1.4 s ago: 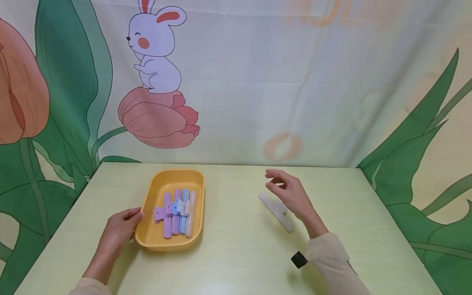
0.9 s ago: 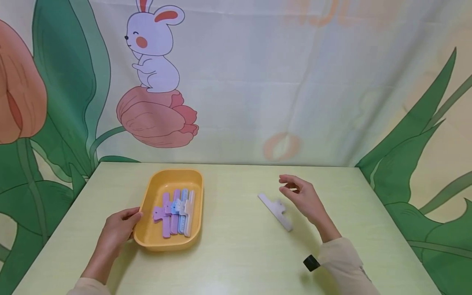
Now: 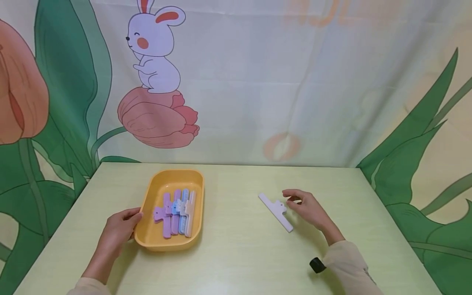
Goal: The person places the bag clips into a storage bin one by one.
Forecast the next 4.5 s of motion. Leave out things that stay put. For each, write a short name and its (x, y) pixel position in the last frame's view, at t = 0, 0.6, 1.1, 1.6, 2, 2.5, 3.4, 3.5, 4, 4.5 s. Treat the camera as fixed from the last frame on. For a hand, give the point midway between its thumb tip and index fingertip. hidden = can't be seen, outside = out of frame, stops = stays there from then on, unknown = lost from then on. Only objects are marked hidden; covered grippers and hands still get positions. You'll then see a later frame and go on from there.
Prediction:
white bag clip: (277, 211) (277, 211) (277, 211) (277, 212) (277, 211) (279, 212) (279, 215) (277, 216) (276, 211) (278, 201)
right hand: (274, 192) (272, 196) (270, 199) (270, 199) (269, 200) (271, 200) (267, 203) (266, 204) (265, 199) (266, 190)

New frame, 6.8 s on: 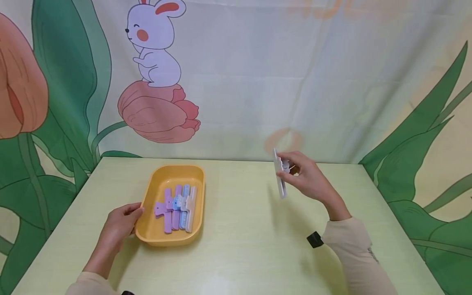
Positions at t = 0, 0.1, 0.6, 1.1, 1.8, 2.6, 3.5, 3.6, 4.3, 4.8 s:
white bag clip: (280, 172) (277, 173) (264, 174) (251, 173) (236, 174) (214, 178) (198, 182) (198, 183) (196, 193) (196, 201)
right hand: (267, 164) (265, 164) (253, 163) (241, 163) (226, 164) (206, 168) (192, 172) (192, 173) (191, 182) (191, 187)

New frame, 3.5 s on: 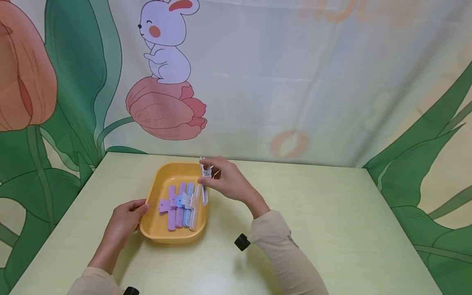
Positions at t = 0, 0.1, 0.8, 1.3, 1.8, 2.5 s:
white bag clip: (204, 180) (204, 181) (202, 192) (201, 199) (203, 201) (199, 207)
right hand: (198, 170) (198, 171) (197, 180) (196, 185) (197, 188) (198, 189)

